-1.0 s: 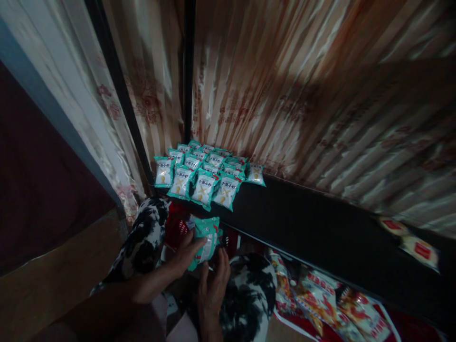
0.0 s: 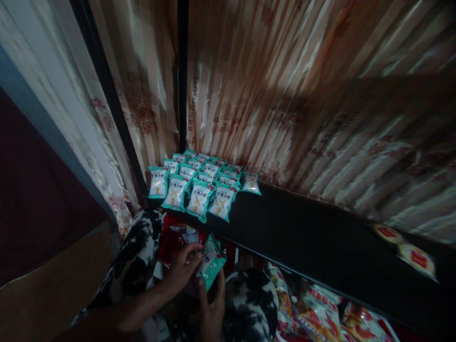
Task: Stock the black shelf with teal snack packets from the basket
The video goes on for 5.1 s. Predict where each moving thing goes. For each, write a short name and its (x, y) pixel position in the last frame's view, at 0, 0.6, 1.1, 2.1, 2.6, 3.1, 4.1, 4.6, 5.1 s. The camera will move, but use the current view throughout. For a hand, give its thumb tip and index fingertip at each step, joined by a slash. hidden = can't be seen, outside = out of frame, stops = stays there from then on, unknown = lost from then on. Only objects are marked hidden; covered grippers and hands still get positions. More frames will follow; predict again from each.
teal snack packet: (211, 262) (212, 260) (218, 263) (253, 231) (258, 216) (259, 204) (255, 191) stops
left hand: (202, 253)/(203, 248) (208, 258)/(206, 253) (213, 264)/(210, 251) (245, 241)/(239, 226) (251, 232)/(247, 216) (251, 222)/(249, 206) (250, 212)/(249, 198) stops
right hand: (203, 280)/(216, 268) (212, 281)/(220, 269) (213, 280)/(220, 270) (251, 246)/(251, 239) (259, 225)/(259, 223) (260, 211)/(260, 210) (257, 196)/(258, 194) (255, 192)/(257, 190) (253, 190)/(253, 190)

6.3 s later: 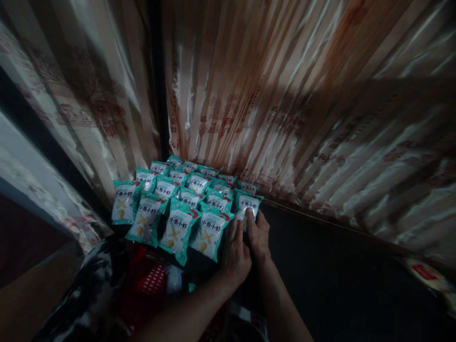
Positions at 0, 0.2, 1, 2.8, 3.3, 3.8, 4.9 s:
teal snack packet: hidden hidden hidden (194, 287) (195, 286) (192, 287) (171, 321)
left hand: (242, 245)/(241, 220) (242, 244)/(242, 220) (244, 243)/(243, 221) (185, 292)/(185, 291) (191, 286)/(192, 289) (182, 283)/(185, 286) (164, 291)/(166, 294)

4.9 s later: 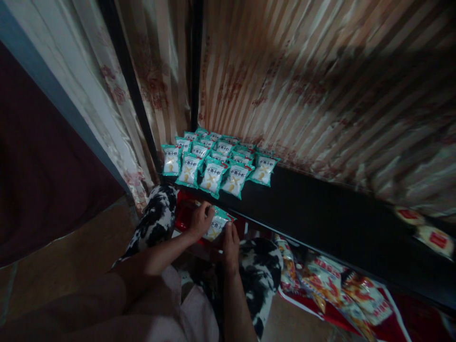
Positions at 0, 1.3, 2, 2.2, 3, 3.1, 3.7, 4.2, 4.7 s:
teal snack packet: (217, 223) (227, 232) (224, 222) (224, 222) (224, 223) (224, 223) (230, 226) (220, 227) (215, 221)
left hand: (212, 208)/(212, 211) (224, 226)/(222, 223) (218, 216)/(217, 216) (218, 216)/(217, 215) (217, 215)/(214, 211) (217, 215)/(214, 211) (220, 219)/(216, 217) (219, 217)/(220, 218) (214, 211)/(216, 212)
right hand: (229, 223)/(225, 221) (240, 231)/(230, 225) (224, 235)/(230, 225) (222, 237)/(229, 227) (222, 241)/(230, 229) (223, 242)/(232, 230) (231, 243)/(237, 230) (219, 247)/(219, 231) (213, 245)/(213, 236)

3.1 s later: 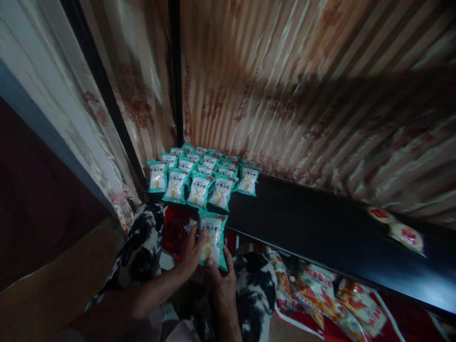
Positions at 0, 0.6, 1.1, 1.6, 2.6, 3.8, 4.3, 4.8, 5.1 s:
teal snack packet: (212, 239) (217, 242) (207, 244) (202, 238) (213, 237) (234, 238) (246, 227) (254, 209) (256, 204)
left hand: (203, 231)/(201, 226) (206, 235)/(204, 233) (205, 233)/(207, 233) (200, 227)/(203, 227) (211, 239)/(208, 231) (220, 242)/(219, 235) (232, 234)/(230, 228) (240, 224)/(241, 213) (244, 226)/(244, 209)
right hand: (211, 260)/(220, 246) (219, 261)/(226, 245) (207, 267)/(206, 249) (200, 265)/(200, 254) (212, 258)/(220, 246) (231, 257)/(235, 246) (247, 238)/(247, 233) (256, 215)/(264, 213) (256, 211)/(265, 208)

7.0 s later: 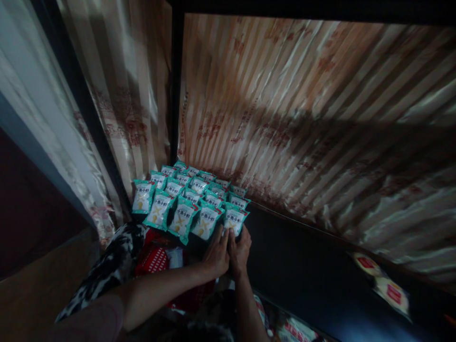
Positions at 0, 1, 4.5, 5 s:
right hand: (233, 231)/(241, 224) (233, 231)/(241, 224) (197, 250)/(200, 246) unknown

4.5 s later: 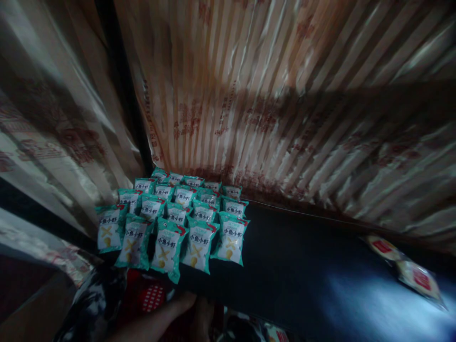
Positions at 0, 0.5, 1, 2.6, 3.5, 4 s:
teal snack packet: hidden hidden (186, 311) outside outside (210, 337)

